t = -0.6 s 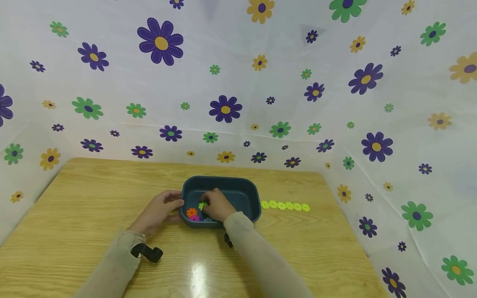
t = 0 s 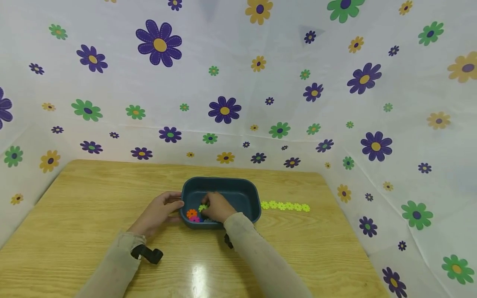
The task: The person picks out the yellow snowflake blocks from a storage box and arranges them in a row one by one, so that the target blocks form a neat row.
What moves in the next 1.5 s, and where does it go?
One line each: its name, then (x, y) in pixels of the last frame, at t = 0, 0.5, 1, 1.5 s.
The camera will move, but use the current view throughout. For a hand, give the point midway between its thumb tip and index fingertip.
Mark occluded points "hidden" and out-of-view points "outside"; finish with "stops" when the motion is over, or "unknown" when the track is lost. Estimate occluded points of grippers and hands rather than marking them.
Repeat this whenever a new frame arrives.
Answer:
yellow snowflake block: (203, 208) (203, 208) (224, 191) (305, 193)
right hand: (204, 207) (205, 204) (227, 187) (305, 188)

